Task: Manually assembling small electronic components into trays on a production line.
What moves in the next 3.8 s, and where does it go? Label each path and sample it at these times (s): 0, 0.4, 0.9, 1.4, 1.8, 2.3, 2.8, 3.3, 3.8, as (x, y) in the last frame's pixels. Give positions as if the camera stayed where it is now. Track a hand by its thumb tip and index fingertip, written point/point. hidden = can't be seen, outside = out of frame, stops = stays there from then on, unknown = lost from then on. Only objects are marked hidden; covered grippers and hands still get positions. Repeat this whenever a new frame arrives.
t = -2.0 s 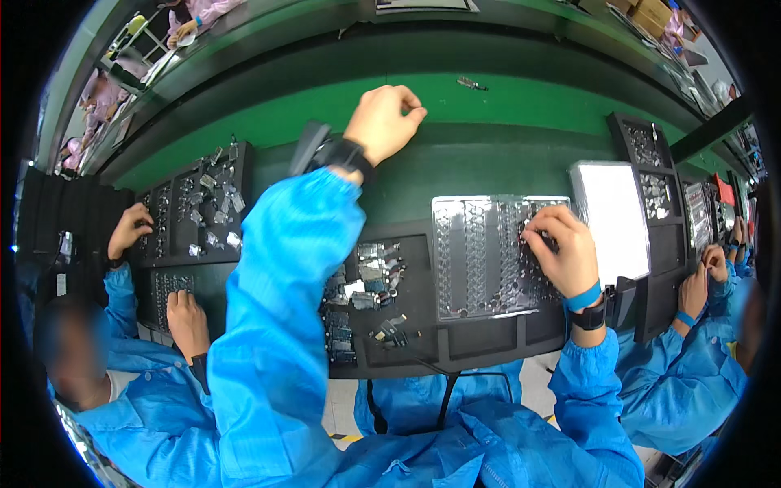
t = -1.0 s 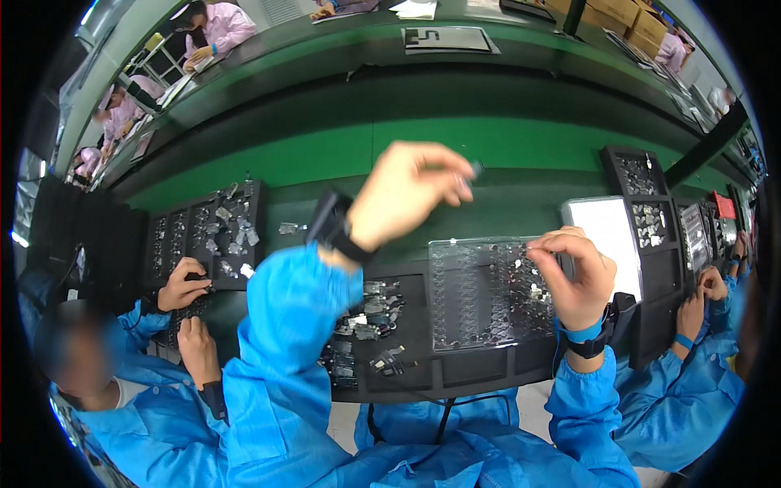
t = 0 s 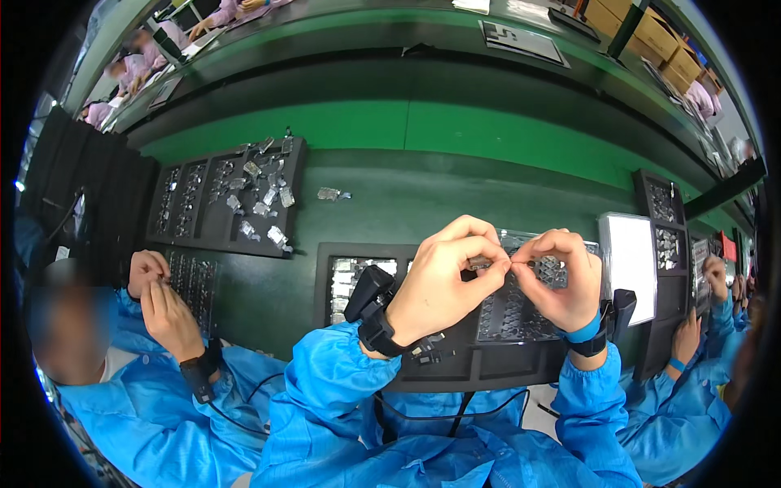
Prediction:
small circuit board with flex cable: (498, 224) (479, 248) (479, 258) (479, 263) (480, 267) (481, 279) (479, 271) hidden hidden
left hand: (490, 266)/(498, 260) (474, 255)/(475, 225) (478, 263)/(479, 235) (477, 267)/(479, 241) (476, 268)/(477, 244) (470, 274)/(480, 258) (475, 270)/(479, 252) (431, 291)/(430, 282) (408, 318)/(404, 309)
right hand: (516, 265)/(533, 246) (511, 259)/(536, 236) (500, 263)/(516, 237) (498, 269)/(512, 247) (497, 271)/(520, 267) (493, 279)/(520, 276) (494, 273)/(510, 274) (598, 256)/(597, 248) (562, 270)/(562, 264)

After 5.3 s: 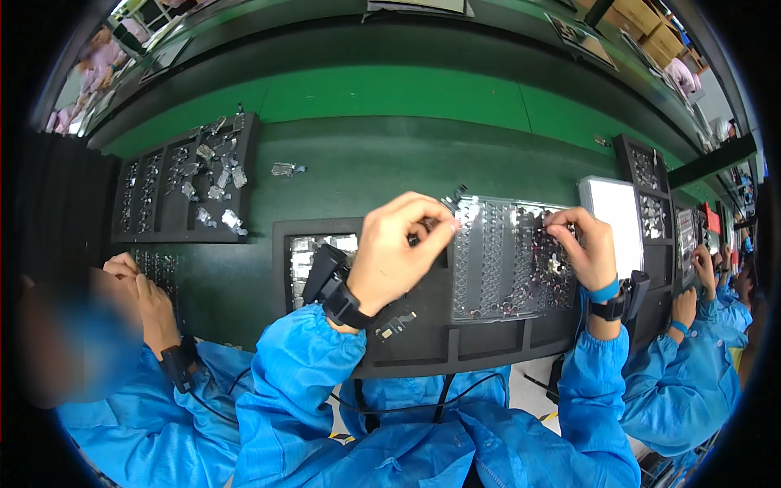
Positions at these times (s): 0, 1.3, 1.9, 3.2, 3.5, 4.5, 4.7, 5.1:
small circuit board with flex cable: (453, 201) (459, 216) (462, 229) (462, 234) (464, 237) (481, 246) (480, 242) (440, 245)
left hand: (449, 225)/(449, 218) (454, 231)/(453, 216) (453, 234)/(456, 216) (456, 237)/(460, 221) (455, 240)/(461, 224) (459, 250)/(466, 236) (462, 250)/(468, 235) (432, 251)/(436, 236)
right hand: (547, 232)/(552, 226) (487, 228)/(492, 223) (480, 227)/(484, 221) (481, 232)/(481, 225) (481, 233)/(481, 226) (485, 245)/(481, 238) (487, 245)/(482, 240) (530, 226)/(528, 211)

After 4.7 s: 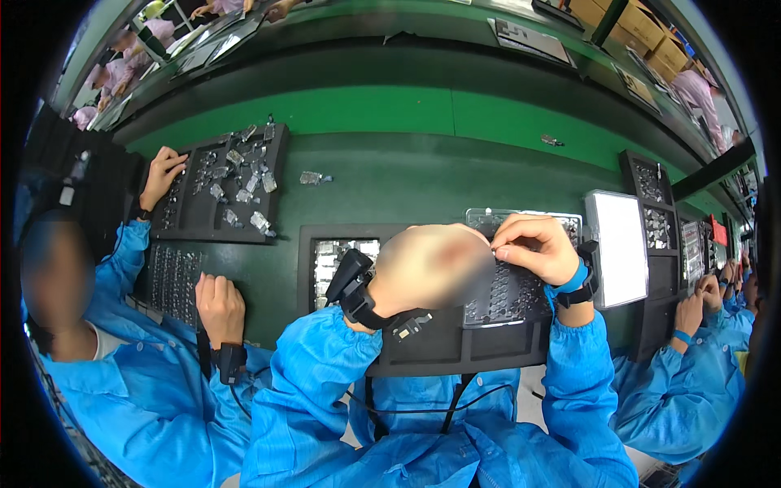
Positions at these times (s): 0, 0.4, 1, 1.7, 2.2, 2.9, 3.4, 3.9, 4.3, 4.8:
small circuit board with flex cable: (492, 249) (455, 251) hidden hidden hidden hidden hidden hidden hidden hidden
small circuit board with flex cable: (552, 140) (552, 140) (552, 140) (552, 140) (520, 137) (514, 178) (506, 205) (509, 211) (508, 205) (502, 208)
left hand: (475, 256)/(481, 243) (448, 256)/(452, 243) (402, 343)/(397, 327) (475, 205)/(464, 194) (495, 134)/(500, 132) (491, 190)/(494, 165) (493, 221)/(499, 208) (495, 223)/(497, 214) (491, 220)/(495, 213) (490, 217)/(491, 202)
right hand: (498, 252)/(493, 247) (538, 235)/(536, 221) (555, 249)/(556, 239) (592, 180)/(593, 180) (557, 178)/(553, 167) (556, 192)/(550, 186) (510, 213)/(504, 214) (507, 221)/(503, 226) (501, 219)/(498, 222) (518, 208)/(518, 208)

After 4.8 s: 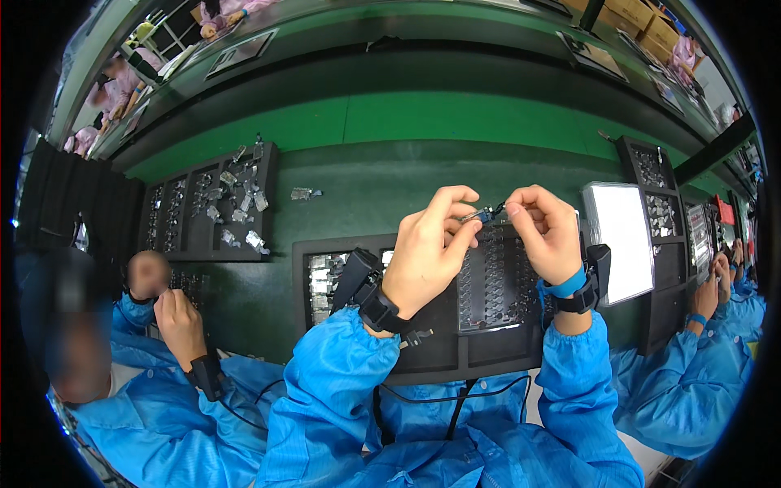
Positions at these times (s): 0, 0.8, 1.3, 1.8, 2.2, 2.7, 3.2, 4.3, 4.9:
small circuit board with flex cable: (484, 213) (483, 217) (486, 220) (487, 220) (486, 229) (490, 224) hidden hidden hidden
left hand: (479, 221)/(480, 205) (476, 223)/(480, 205) (480, 225)/(485, 209) (480, 228)/(486, 211) (479, 235)/(487, 220) (482, 229)/(485, 210) (410, 281)/(408, 272) (514, 125)/(510, 123) (531, 121)/(532, 118)
right hand: (508, 208)/(510, 208) (504, 216)/(503, 217) (503, 214)/(503, 216) (501, 217)/(500, 213) (501, 226)/(496, 224) (501, 215)/(494, 217) (580, 250)/(579, 220) (569, 253)/(568, 250) (569, 238)/(570, 228)

